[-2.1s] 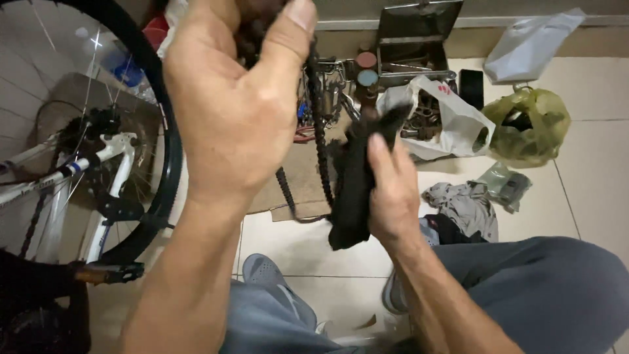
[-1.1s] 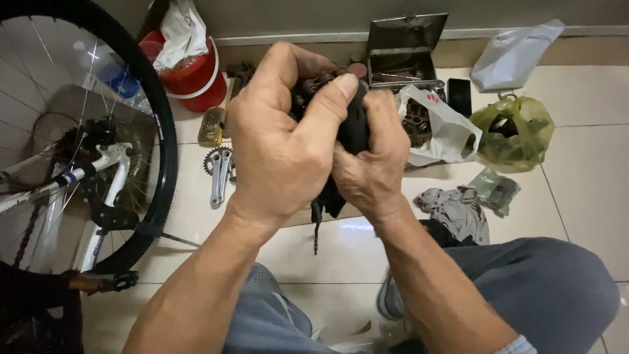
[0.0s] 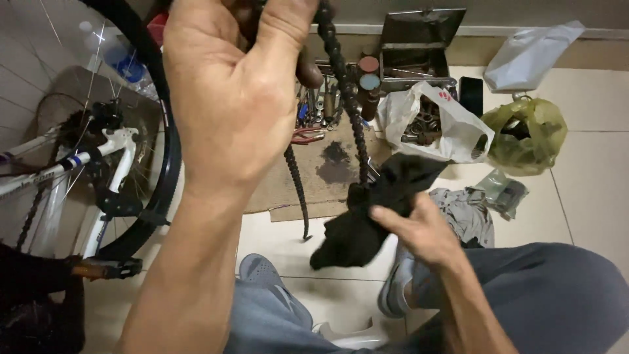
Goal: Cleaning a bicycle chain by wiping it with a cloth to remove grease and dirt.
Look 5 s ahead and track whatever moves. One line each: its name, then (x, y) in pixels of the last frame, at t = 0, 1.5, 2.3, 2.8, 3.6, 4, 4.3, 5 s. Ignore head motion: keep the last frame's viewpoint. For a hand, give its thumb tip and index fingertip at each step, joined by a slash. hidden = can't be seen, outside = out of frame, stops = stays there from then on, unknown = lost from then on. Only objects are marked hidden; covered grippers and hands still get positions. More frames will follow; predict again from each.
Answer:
bicycle chain: hidden hidden (320, 45) (336, 108) (369, 112) (388, 120) (377, 125) (369, 160)
black cloth: (374, 211) (366, 212) (375, 152) (397, 216) (386, 178) (398, 169) (407, 167) (386, 188)
right hand: (371, 210)/(371, 210) (360, 210)/(359, 196) (343, 133)/(393, 79) (361, 190)/(367, 154) (390, 151)/(371, 132) (408, 150)/(394, 113) (413, 141)/(388, 115) (408, 162)/(390, 155)

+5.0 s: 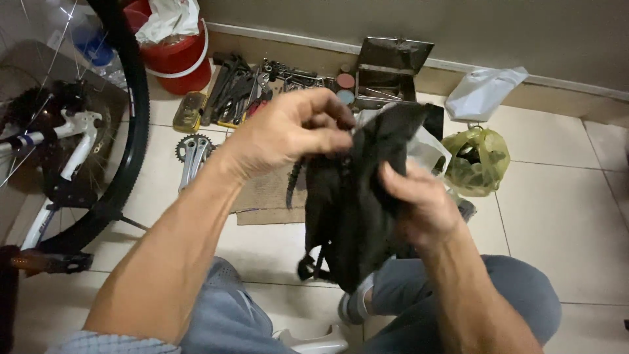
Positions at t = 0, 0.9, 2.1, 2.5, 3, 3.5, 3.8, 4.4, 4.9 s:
bicycle chain: (346, 162) (326, 107) (306, 179) (299, 156) (302, 112) (305, 118) (313, 113) (265, 99) (294, 118)
black cloth: (359, 192) (347, 195) (365, 163) (348, 171) (333, 217) (304, 207) (316, 194) (316, 221) (335, 179)
left hand: (347, 136)/(349, 120) outside/(328, 16) (349, 168)/(350, 139) (338, 141)/(333, 132) (307, 69)/(302, 73) (329, 75)/(320, 89) (332, 62)/(314, 79) (254, 19)/(264, 6) (327, 77)/(317, 76)
right hand: (380, 169)/(364, 162) (336, 186)/(332, 200) (350, 138)/(343, 159) (333, 154)/(329, 174) (329, 211)/(321, 210) (315, 197)/(310, 179) (313, 183)/(316, 177) (322, 223)/(311, 209) (334, 146)/(309, 145)

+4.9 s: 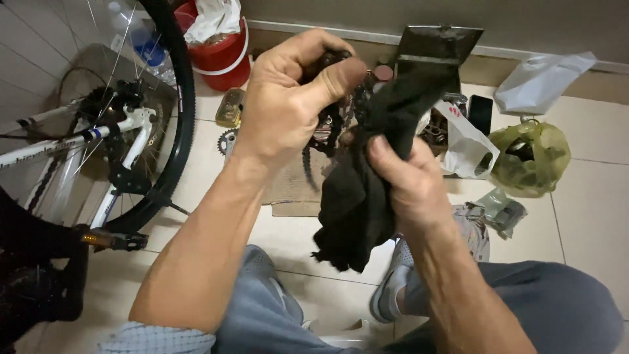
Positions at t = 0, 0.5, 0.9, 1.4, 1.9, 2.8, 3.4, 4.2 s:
bicycle chain: (332, 113) (281, 88) (273, 95) (344, 149) (324, 145) (327, 126) (318, 125) (342, 117)
black cloth: (371, 175) (362, 238) (387, 210) (403, 174) (386, 187) (379, 197) (362, 212) (357, 199)
left hand: (367, 72)/(357, 71) (255, 8)/outside (233, 14)/(251, 20) (381, 164)/(374, 135) (361, 160)/(357, 148) (359, 120)/(348, 110) (343, 89)/(324, 96) (371, 85)/(350, 92)
right hand: (371, 141)/(346, 140) (354, 227)/(353, 229) (379, 207)/(378, 205) (411, 147)/(396, 138) (404, 175)/(389, 161) (376, 183)/(368, 188) (367, 206)/(359, 203) (372, 209)/(365, 186)

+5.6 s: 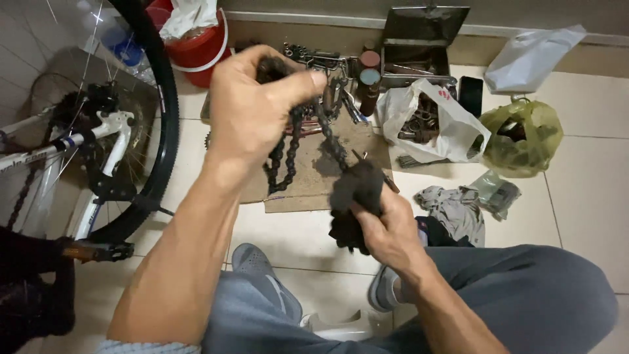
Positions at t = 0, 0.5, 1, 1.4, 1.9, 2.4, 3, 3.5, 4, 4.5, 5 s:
bicycle chain: (295, 118) (325, 128) (291, 122) (325, 123) (317, 128) (311, 137) (309, 107) (307, 110) (314, 96) (317, 87) (307, 110)
black cloth: (354, 205) (355, 169) (371, 201) (346, 162) (361, 170) (360, 163) (342, 178) (359, 212) (345, 179) (339, 175) (366, 218)
left hand: (325, 80)/(312, 86) (364, 128)/(354, 127) (329, 88)/(313, 80) (353, 131)/(359, 104) (347, 115)/(345, 94) (342, 99)/(331, 91) (336, 81)/(317, 80) (315, 71)/(302, 63) (319, 81)/(318, 60) (331, 81)/(326, 62) (314, 68)/(304, 53)
right hand: (352, 201)/(345, 194) (361, 163)/(353, 162) (368, 190)/(361, 191) (353, 171)/(343, 153) (348, 157)/(344, 153) (365, 132)/(355, 152) (337, 183)/(335, 177) (377, 171)/(366, 182) (351, 165)/(350, 177) (349, 157)/(341, 156) (363, 208)/(364, 211)

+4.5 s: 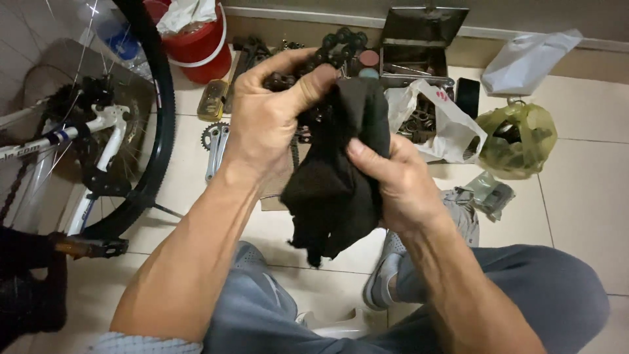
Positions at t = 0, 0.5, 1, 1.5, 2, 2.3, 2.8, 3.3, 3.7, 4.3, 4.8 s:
bicycle chain: (319, 84) (308, 106) (289, 109) (342, 116) (344, 115) (352, 113) (357, 158) (353, 136) (354, 121) (327, 116) (319, 119)
black cloth: (339, 172) (365, 216) (348, 164) (356, 178) (381, 169) (362, 172) (382, 168) (409, 163) (351, 184) (369, 174) (388, 161)
left hand: (334, 78)/(328, 58) (317, 64)/(306, 49) (277, 46)/(278, 58) (341, 106)/(343, 103) (334, 89)/(335, 87) (348, 100)/(345, 102) (347, 155)/(346, 142) (309, 117)/(315, 109) (332, 128)/(331, 111) (291, 76)/(292, 78) (273, 65)/(275, 65)
right hand: (350, 154)/(341, 154) (362, 206)/(362, 209) (363, 158)/(348, 150) (359, 149)/(363, 129) (382, 157)/(385, 131) (342, 165)/(358, 129) (378, 139)/(394, 123) (403, 140)/(419, 123) (332, 175)/(354, 138) (371, 162)/(381, 139) (394, 143)/(399, 118)

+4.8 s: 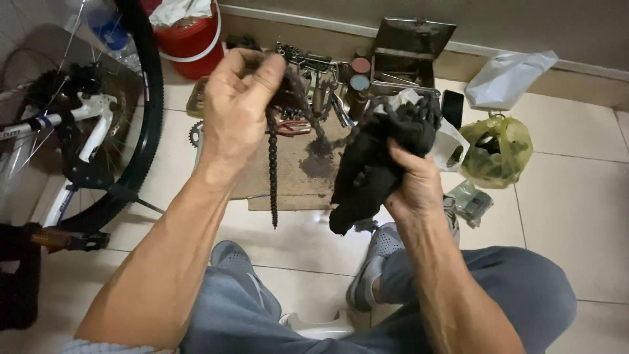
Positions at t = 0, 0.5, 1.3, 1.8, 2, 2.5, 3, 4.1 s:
bicycle chain: (314, 118) (320, 156) (325, 161) (323, 152) (326, 157) (321, 142) (312, 127) (316, 148)
black cloth: (378, 162) (336, 171) (351, 180) (360, 176) (356, 172) (368, 167) (363, 177) (363, 181)
left hand: (274, 61)/(275, 62) (337, 101)/(329, 100) (346, 116)/(348, 107) (345, 119)/(344, 105) (357, 142)/(346, 118) (330, 113)/(329, 96) (307, 91)/(297, 66) (328, 128)/(326, 111)
right hand: (385, 145)/(390, 121) (316, 158)/(340, 123) (328, 157)/(329, 136) (363, 129)/(360, 125) (357, 138)/(358, 130) (374, 128)/(375, 125) (373, 142)/(373, 135) (339, 160)/(348, 141)

